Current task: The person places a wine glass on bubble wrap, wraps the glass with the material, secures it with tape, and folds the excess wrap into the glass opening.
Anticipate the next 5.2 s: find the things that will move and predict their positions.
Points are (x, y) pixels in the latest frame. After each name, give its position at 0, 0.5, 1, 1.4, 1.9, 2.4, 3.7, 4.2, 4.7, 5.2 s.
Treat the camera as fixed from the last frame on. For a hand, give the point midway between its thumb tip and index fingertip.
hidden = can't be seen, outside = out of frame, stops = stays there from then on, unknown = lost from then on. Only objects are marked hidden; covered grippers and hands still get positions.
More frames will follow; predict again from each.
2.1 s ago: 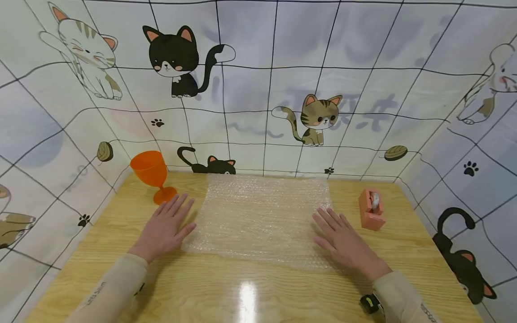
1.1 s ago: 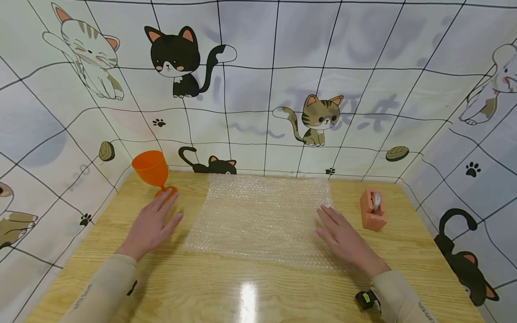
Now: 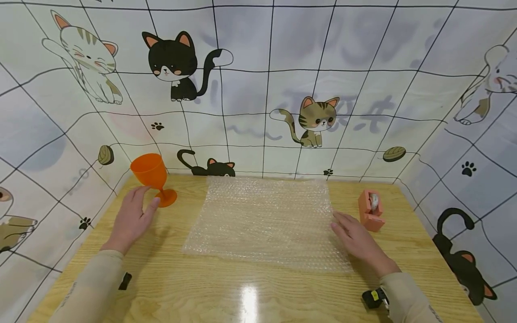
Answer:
orange plastic wine glass: (154, 179) (154, 179) (154, 179) (154, 178) (154, 178) (155, 178) (168, 179) (174, 180) (180, 181) (189, 182)
left hand: (156, 193) (143, 184) (143, 176) (146, 171) (149, 171) (150, 171) (165, 172) (171, 174) (177, 175) (187, 176)

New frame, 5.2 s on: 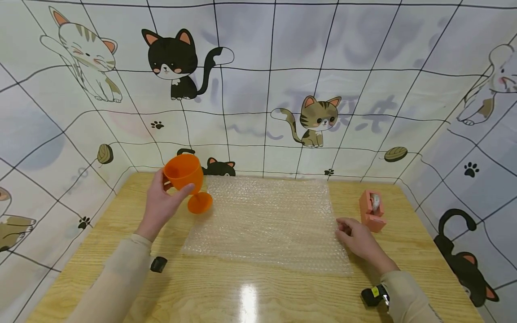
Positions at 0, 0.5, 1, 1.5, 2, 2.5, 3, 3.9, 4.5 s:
orange plastic wine glass: (189, 181) (201, 185) (211, 189) (221, 192) (228, 193) (232, 196) (238, 198) (253, 205) (268, 207)
left hand: (187, 175) (199, 180) (210, 183) (220, 186) (227, 188) (232, 189) (238, 189) (254, 192) (270, 196)

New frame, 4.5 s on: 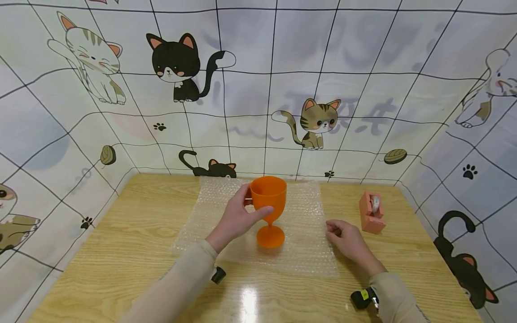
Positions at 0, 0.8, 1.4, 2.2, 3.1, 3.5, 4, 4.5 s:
orange plastic wine glass: (269, 207) (287, 214) (297, 219) (306, 224) (308, 222) (310, 224) stops
left hand: (271, 197) (289, 205) (300, 211) (308, 213) (307, 205) (309, 205) (309, 207) (310, 212)

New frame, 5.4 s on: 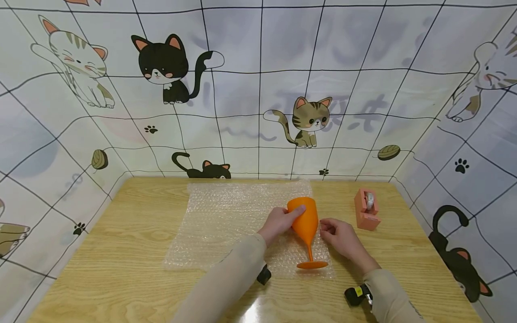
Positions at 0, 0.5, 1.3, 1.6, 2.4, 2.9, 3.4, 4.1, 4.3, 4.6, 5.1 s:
orange plastic wine glass: (305, 227) (306, 228) (302, 228) (300, 228) (296, 229) (293, 229) stops
left hand: (301, 214) (302, 214) (294, 212) (292, 211) (290, 208) (292, 213) (288, 213) (289, 213) (293, 212) stops
right hand: (324, 228) (323, 228) (316, 223) (314, 222) (306, 220) (305, 220) (305, 219) stops

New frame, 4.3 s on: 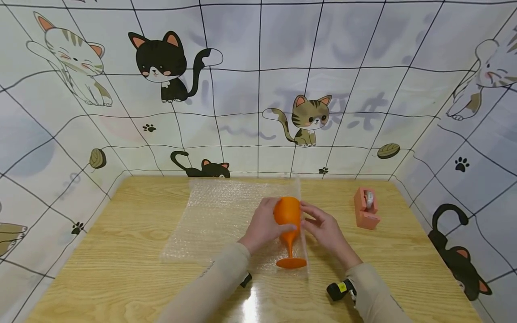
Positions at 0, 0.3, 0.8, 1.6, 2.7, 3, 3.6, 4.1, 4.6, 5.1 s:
orange plastic wine glass: (289, 228) (289, 227) (289, 227) (289, 230) (281, 230) stops
left hand: (292, 211) (294, 213) (293, 214) (293, 218) (284, 219) stops
right hand: (303, 214) (302, 215) (303, 214) (307, 212) (296, 214) (293, 214) stops

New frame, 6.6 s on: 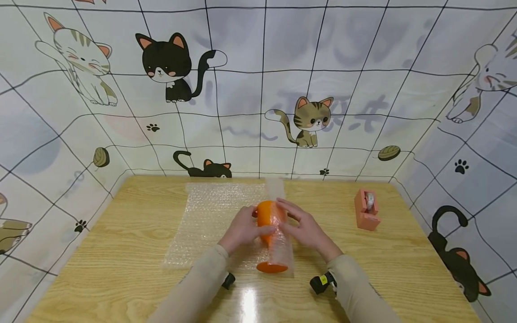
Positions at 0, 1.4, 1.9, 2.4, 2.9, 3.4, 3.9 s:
orange plastic wine glass: (270, 231) (264, 230) (262, 231) (259, 232) stops
left hand: (271, 219) (263, 214) (260, 216) (257, 217) (253, 217) stops
right hand: (280, 213) (273, 212) (270, 212) (266, 212) stops

